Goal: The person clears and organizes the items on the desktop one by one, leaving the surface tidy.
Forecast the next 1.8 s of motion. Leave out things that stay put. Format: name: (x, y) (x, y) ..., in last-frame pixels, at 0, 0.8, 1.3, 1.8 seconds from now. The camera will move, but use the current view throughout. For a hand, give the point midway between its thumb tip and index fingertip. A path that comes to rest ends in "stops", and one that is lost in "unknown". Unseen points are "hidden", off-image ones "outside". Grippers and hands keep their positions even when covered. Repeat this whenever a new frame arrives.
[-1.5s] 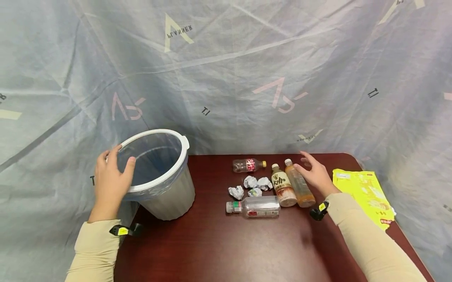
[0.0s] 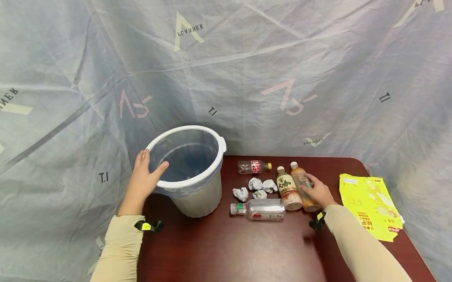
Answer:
gray trash bin with white rim and liner: (189, 171) (197, 172) (201, 172) (202, 172)
orange-label bottle with white cap: (304, 187) (303, 167) (298, 156) (285, 145)
right hand: (303, 180) (305, 158) (300, 146) (287, 137)

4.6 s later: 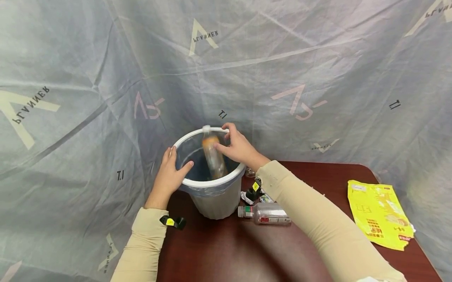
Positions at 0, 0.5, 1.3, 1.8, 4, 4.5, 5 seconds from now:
yellow snack bag: (380, 213) (380, 213) (380, 213) (380, 213) (348, 208) (344, 196) (341, 177)
right hand: (219, 136) (234, 126) (314, 127) (352, 153) (368, 215) (364, 195) (366, 175)

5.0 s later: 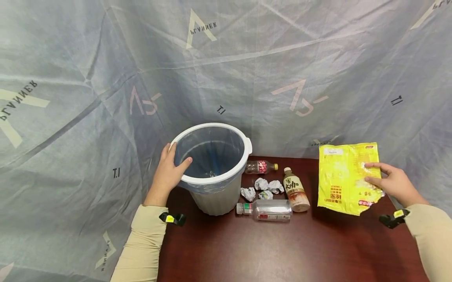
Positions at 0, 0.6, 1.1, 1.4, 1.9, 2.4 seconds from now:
yellow snack bag: (349, 178) (348, 156) (333, 136) (318, 122) (297, 102) (266, 94)
right hand: (366, 172) (364, 150) (350, 129) (338, 115) (316, 95) (284, 88)

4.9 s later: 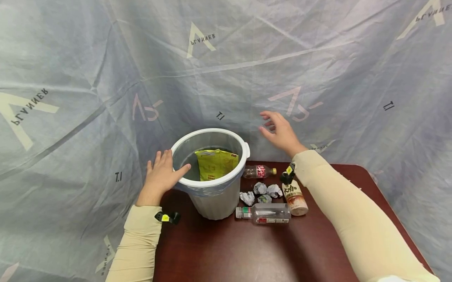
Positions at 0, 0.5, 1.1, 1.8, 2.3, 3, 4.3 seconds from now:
cream-label tea bottle: (294, 196) (294, 196) (294, 196) (294, 194) (296, 189) (294, 164) hidden
right hand: (261, 121) (288, 135) (296, 163) (292, 184) (295, 179) (293, 153) unknown

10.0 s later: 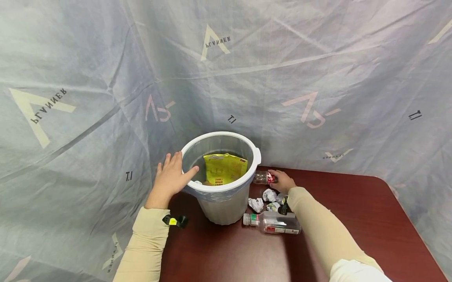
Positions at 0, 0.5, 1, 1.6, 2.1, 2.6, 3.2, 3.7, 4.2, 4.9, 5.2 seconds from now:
small red-label cola bottle with yellow cap: (268, 178) (268, 179) (275, 162) (277, 149) (278, 138) (270, 132) (252, 132) (236, 137) (223, 181) stops
right hand: (271, 178) (273, 178) (279, 162) (283, 149) (284, 138) (276, 131) (258, 131) (242, 134) (257, 128) (293, 162) (297, 183)

